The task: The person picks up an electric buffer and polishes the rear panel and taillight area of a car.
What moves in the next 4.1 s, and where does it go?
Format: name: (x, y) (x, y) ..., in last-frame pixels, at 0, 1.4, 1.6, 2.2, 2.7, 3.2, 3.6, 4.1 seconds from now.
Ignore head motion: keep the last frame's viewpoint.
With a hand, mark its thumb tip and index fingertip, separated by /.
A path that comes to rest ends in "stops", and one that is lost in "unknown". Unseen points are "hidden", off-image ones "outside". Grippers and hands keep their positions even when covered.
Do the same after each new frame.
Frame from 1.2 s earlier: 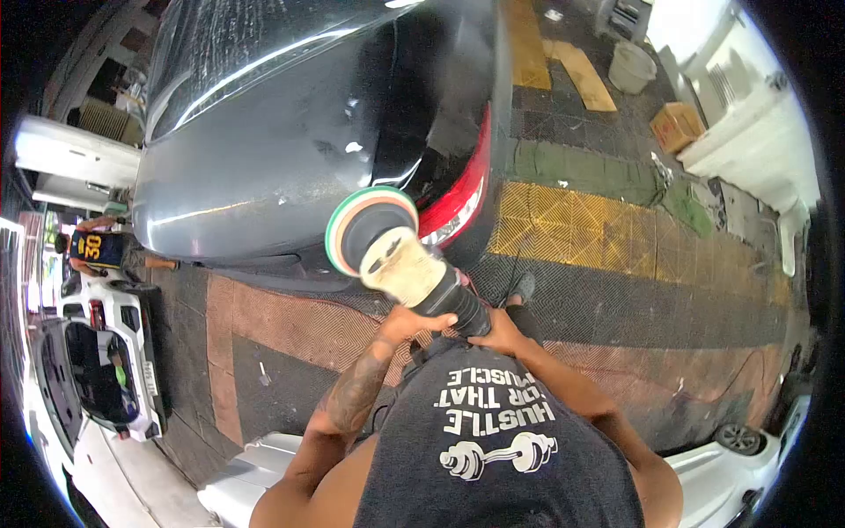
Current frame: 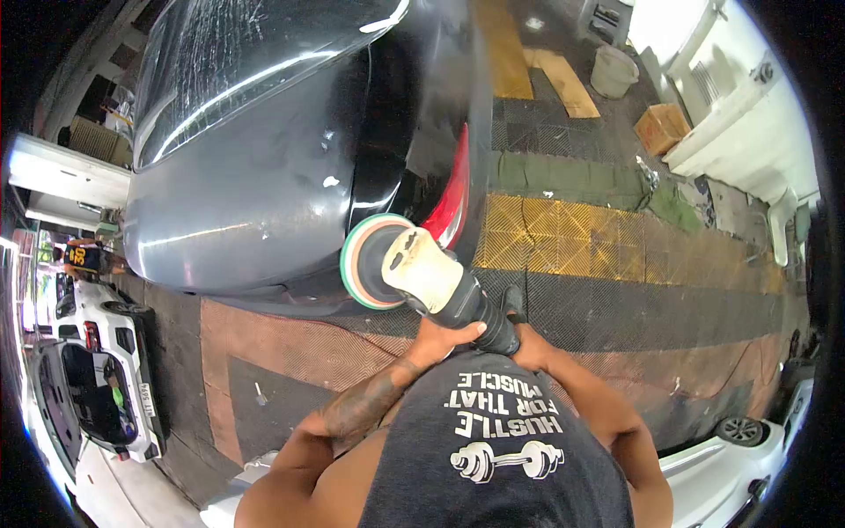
electric buffer with cream head and green pad: (425, 277) (459, 236) (461, 234) (478, 209) (456, 241) (441, 271) (448, 255) (480, 215)
left hand: (483, 324)/(478, 292) (520, 272)/(502, 246) (522, 269)/(504, 243) (531, 245)/(511, 217) (518, 275)/(499, 247) (514, 289)/(496, 259) (516, 281)/(496, 249) (530, 246)/(509, 222)
right hand: (495, 357)/(494, 340) (536, 309)/(529, 299) (539, 311)/(529, 298) (539, 307)/(528, 294) (531, 315)/(522, 302) (535, 314)/(530, 306) (527, 316)/(524, 305) (539, 306)/(525, 289)

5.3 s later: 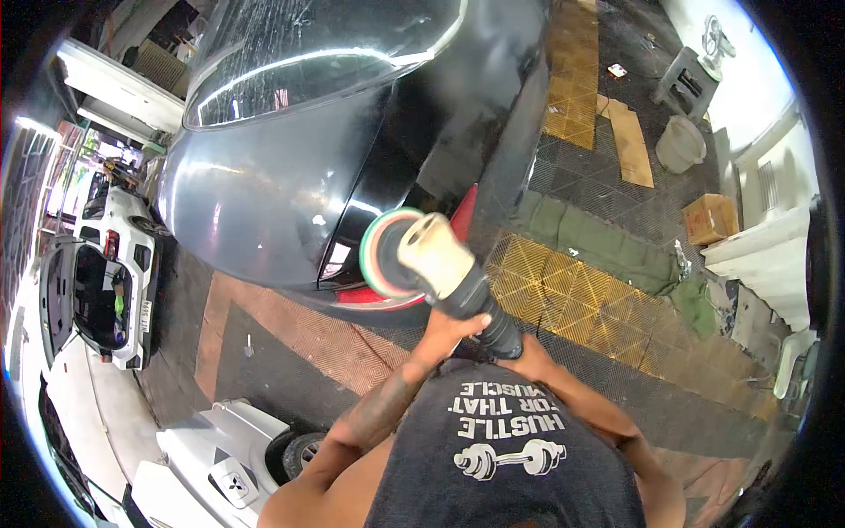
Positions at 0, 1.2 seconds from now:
electric buffer with cream head and green pad: (438, 268) (455, 269)

